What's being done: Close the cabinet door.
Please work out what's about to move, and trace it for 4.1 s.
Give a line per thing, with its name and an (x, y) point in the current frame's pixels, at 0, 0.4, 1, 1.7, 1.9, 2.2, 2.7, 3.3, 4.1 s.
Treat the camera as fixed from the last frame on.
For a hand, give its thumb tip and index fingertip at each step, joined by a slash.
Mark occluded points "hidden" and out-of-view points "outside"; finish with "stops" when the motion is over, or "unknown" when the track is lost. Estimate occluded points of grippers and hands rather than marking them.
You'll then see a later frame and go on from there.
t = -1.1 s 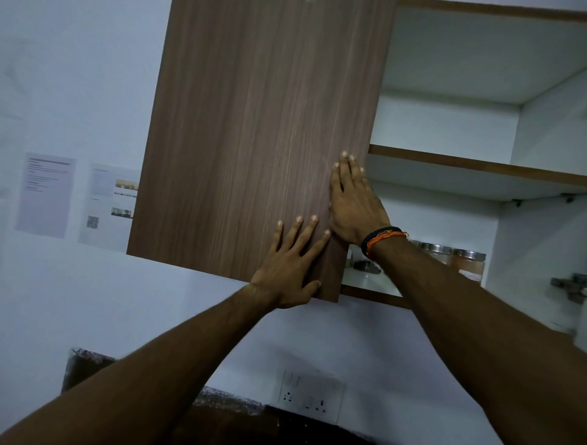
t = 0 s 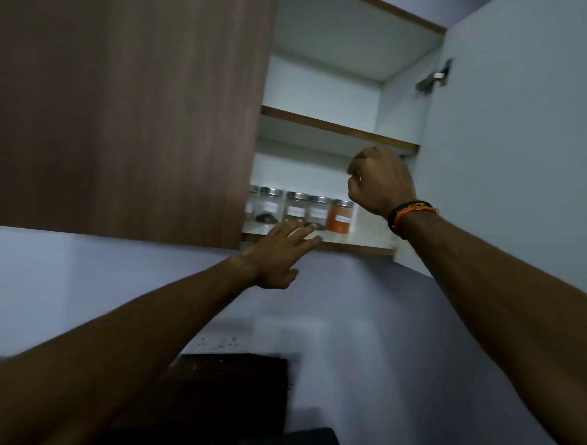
wooden cabinet door with white inner face: (514, 147) (514, 147) outside outside outside (500, 54) (383, 104) (360, 141) (345, 160)
left hand: (298, 270)/(318, 234) (467, 292)/(485, 244) outside outside (553, 337)/(562, 285) (420, 303)/(430, 259) (300, 265)/(307, 198) (248, 250)/(257, 201) (241, 243)/(250, 202)
right hand: (357, 176)/(355, 175) (553, 188)/(555, 191) outside outside (559, 119)/(572, 112) (416, 116)/(458, 85) (288, 152)/(331, 109) (260, 184)/(270, 149) (254, 194)/(263, 161)

